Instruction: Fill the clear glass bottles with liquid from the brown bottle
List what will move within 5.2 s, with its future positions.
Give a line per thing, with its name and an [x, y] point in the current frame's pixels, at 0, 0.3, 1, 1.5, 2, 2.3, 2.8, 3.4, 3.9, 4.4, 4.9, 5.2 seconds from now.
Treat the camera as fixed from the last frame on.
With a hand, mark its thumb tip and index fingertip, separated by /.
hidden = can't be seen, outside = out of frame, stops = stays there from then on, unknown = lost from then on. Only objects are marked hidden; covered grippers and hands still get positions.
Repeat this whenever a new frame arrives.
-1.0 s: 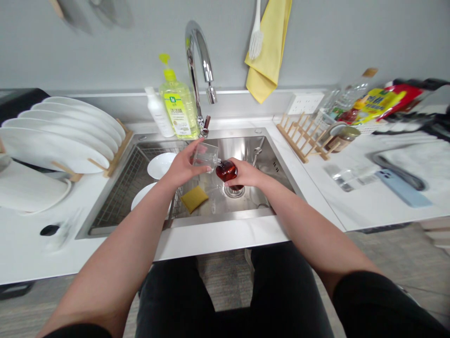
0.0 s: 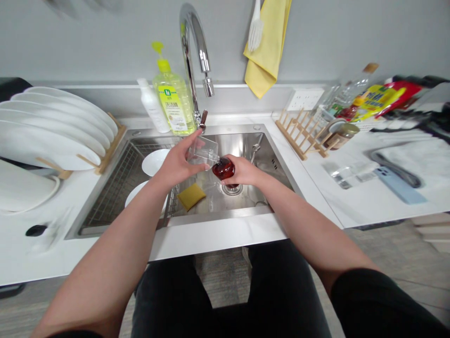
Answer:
brown bottle: [224, 170] [224, 171] [224, 171] [226, 170] [229, 168] [232, 168] [233, 168] [234, 167] stops
clear square glass bottle: [203, 153] [204, 153] [203, 153] [204, 150] [206, 145] [210, 144] [213, 142] [217, 140] [221, 135] [223, 136] stops
left hand: [208, 168]/[202, 130] [209, 168]/[202, 129] [210, 168]/[202, 129] [212, 165]/[204, 127] [215, 161]/[208, 120] [218, 160]/[213, 119] [220, 160]/[218, 116] [221, 158]/[222, 114] [224, 156]/[226, 112] [222, 154]/[228, 111] stops
right hand: [221, 185]/[219, 164] [220, 185]/[219, 166] [220, 186]/[218, 164] [219, 185]/[217, 162] [219, 183]/[217, 161] [220, 182]/[218, 161] [220, 182]/[219, 159] [219, 181]/[219, 158] stops

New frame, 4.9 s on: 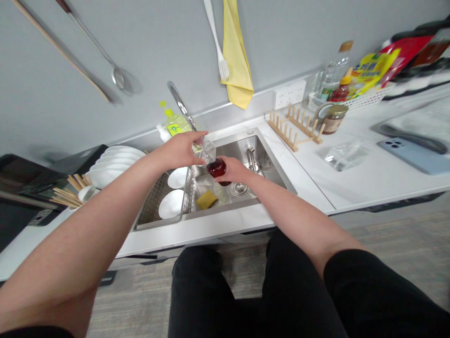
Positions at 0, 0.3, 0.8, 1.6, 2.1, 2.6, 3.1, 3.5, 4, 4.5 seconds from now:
brown bottle: [218, 170] [218, 169] [217, 170] [218, 171] [220, 172] [243, 170] [308, 164] [298, 163] stops
clear square glass bottle: [205, 150] [206, 150] [206, 150] [202, 153] [187, 188] [189, 203] [196, 203] [195, 203] [204, 234] [220, 216]
left hand: [205, 163]/[207, 132] [206, 163]/[208, 133] [206, 163]/[210, 133] [205, 165]/[203, 137] [190, 191]/[182, 182] [193, 211]/[182, 195] [197, 211]/[191, 191] [197, 211]/[189, 192] [211, 247]/[201, 217] [109, 239]/[104, 241]
right hand: [214, 181]/[212, 163] [214, 181]/[212, 164] [214, 181]/[212, 164] [215, 182]/[212, 163] [214, 183]/[214, 161] [233, 176]/[247, 153] [295, 166]/[316, 149] [292, 169]/[321, 149] [202, 256]/[206, 212] [213, 235]/[219, 206]

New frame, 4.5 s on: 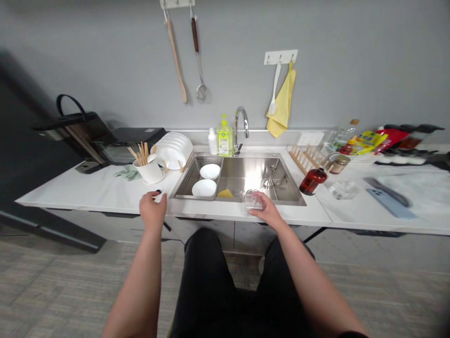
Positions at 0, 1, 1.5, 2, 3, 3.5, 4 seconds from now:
clear square glass bottle: [254, 201] [253, 223] [249, 230] [249, 232] [247, 233] [245, 234] [227, 224]
white pump cap with tube: [159, 198] [228, 216] [243, 230] [242, 226] [243, 228] [243, 226] [228, 215]
left hand: [166, 194]/[160, 195] [233, 218]/[231, 214] [243, 240]/[260, 232] [250, 238]/[254, 214] [245, 240]/[247, 229] [242, 238]/[248, 223] [229, 235]/[226, 213]
right hand: [248, 211]/[252, 195] [244, 232]/[253, 210] [241, 246]/[248, 217] [241, 251]/[248, 220] [239, 254]/[246, 223] [238, 252]/[245, 222] [219, 238]/[227, 208]

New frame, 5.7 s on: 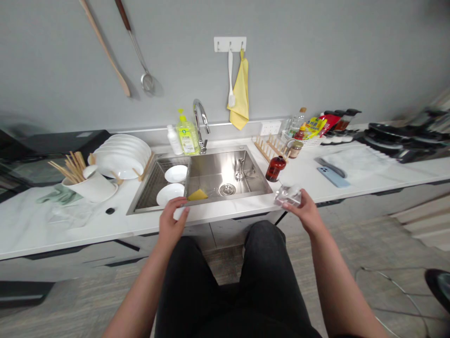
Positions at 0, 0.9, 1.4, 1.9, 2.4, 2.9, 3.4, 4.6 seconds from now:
clear square glass bottle: [289, 196] [223, 270] [224, 262] [222, 270] [223, 262] [224, 264] [224, 256] [223, 243]
white pump cap with tube: [294, 191] [215, 270] [221, 262] [220, 267] [220, 263] [222, 262] [211, 241] [165, 246]
left hand: [187, 206]/[187, 203] [226, 276]/[232, 254] [237, 271]/[226, 241] [225, 274]/[221, 229] [227, 284]/[221, 233] [226, 268]/[221, 235] [214, 244]/[206, 225] [168, 244]/[162, 238]
right hand: [281, 202]/[287, 192] [218, 302]/[212, 248] [221, 293]/[218, 245] [221, 297]/[217, 244] [220, 290]/[218, 242] [222, 291]/[220, 240] [220, 280]/[221, 239] [217, 262]/[223, 228]

